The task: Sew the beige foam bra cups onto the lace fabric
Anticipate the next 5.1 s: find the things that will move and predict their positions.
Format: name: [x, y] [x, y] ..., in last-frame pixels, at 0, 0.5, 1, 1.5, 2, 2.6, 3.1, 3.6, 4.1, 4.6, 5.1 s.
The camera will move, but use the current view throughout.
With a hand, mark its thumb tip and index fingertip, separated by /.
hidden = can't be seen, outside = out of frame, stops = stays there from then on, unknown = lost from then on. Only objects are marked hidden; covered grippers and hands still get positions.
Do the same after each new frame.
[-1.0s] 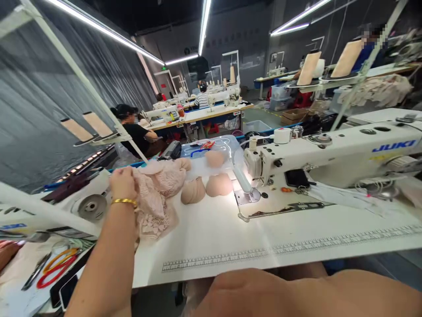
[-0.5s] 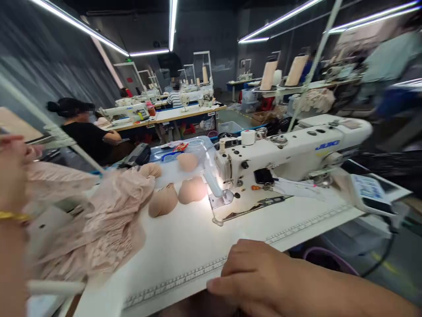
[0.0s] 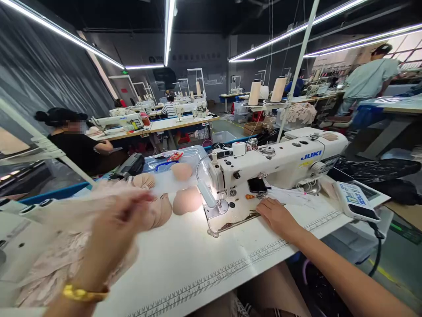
black thread snips: [256, 212] [215, 246] [252, 219] [274, 218] stops
beige lace and mesh piece: [105, 201] [194, 233] [200, 239] [217, 260] [208, 268] [211, 263] [209, 263] [209, 273] [204, 231] [214, 224] [215, 224]
beige lace and mesh piece: hidden [199, 268] [156, 244] stops
left hand: [168, 212]/[167, 205] [212, 254]/[209, 227] [144, 232]/[143, 219] [201, 242]/[200, 245] [196, 236]/[188, 238] [150, 214]/[153, 213] [193, 240]/[191, 237] [206, 256]/[202, 246] [205, 247]/[202, 248] [211, 226]/[210, 233] [212, 223]/[217, 221]
right hand: [260, 210]/[258, 216] [217, 245]/[223, 252] [251, 222]/[244, 215] [218, 231]/[221, 236] [212, 223]/[219, 233] [213, 219]/[216, 228] [219, 224]/[218, 233] [216, 235]/[217, 243] [217, 231]/[217, 233] [229, 220]/[222, 226] [229, 220]/[223, 225]

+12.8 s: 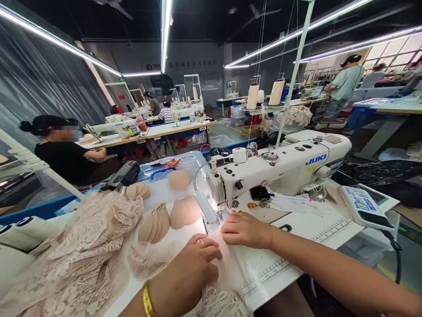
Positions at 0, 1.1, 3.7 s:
beige lace and mesh piece: [223, 275] [228, 255] [232, 232]
beige foam bra cup: [222, 251] [224, 237] [225, 222]
left hand: [208, 282]/[211, 295] [215, 255]/[218, 262] unknown
right hand: [226, 234]/[227, 242] [235, 223]/[227, 227] [238, 216]/[235, 220]

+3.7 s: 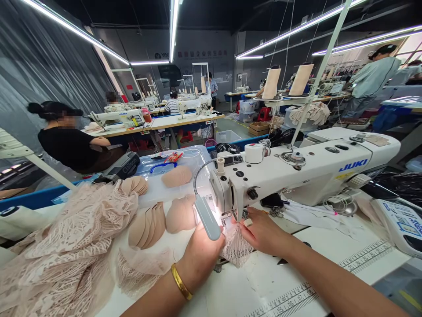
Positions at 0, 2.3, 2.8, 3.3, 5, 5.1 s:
beige lace and mesh piece: [236, 244] [230, 238] [231, 238] [231, 236] hidden hidden
beige lace and mesh piece: [140, 269] [140, 269] [140, 269] [140, 269] [151, 274] [150, 275]
right hand: [244, 225]/[240, 229] [244, 225]/[247, 239] [245, 222]/[245, 231] [245, 227]/[247, 238] unknown

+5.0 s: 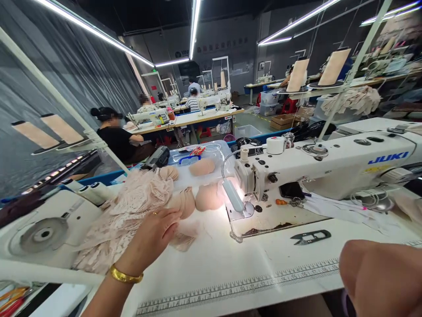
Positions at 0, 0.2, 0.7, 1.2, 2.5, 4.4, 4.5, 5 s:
beige lace and mesh piece: [187, 233] [184, 237] [210, 246] [208, 285] [218, 246] [236, 211] [240, 219] [239, 223]
beige foam bra cup: [209, 196] [209, 196] [209, 196] [209, 196] [211, 199] [234, 203] [239, 210] [237, 218]
left hand: [176, 222]/[181, 217] [176, 231]/[184, 223] [193, 245]/[206, 240] [203, 245]/[214, 244] [199, 196]/[204, 191] [234, 220]/[236, 220] [234, 221]/[235, 224] [232, 218]/[234, 224]

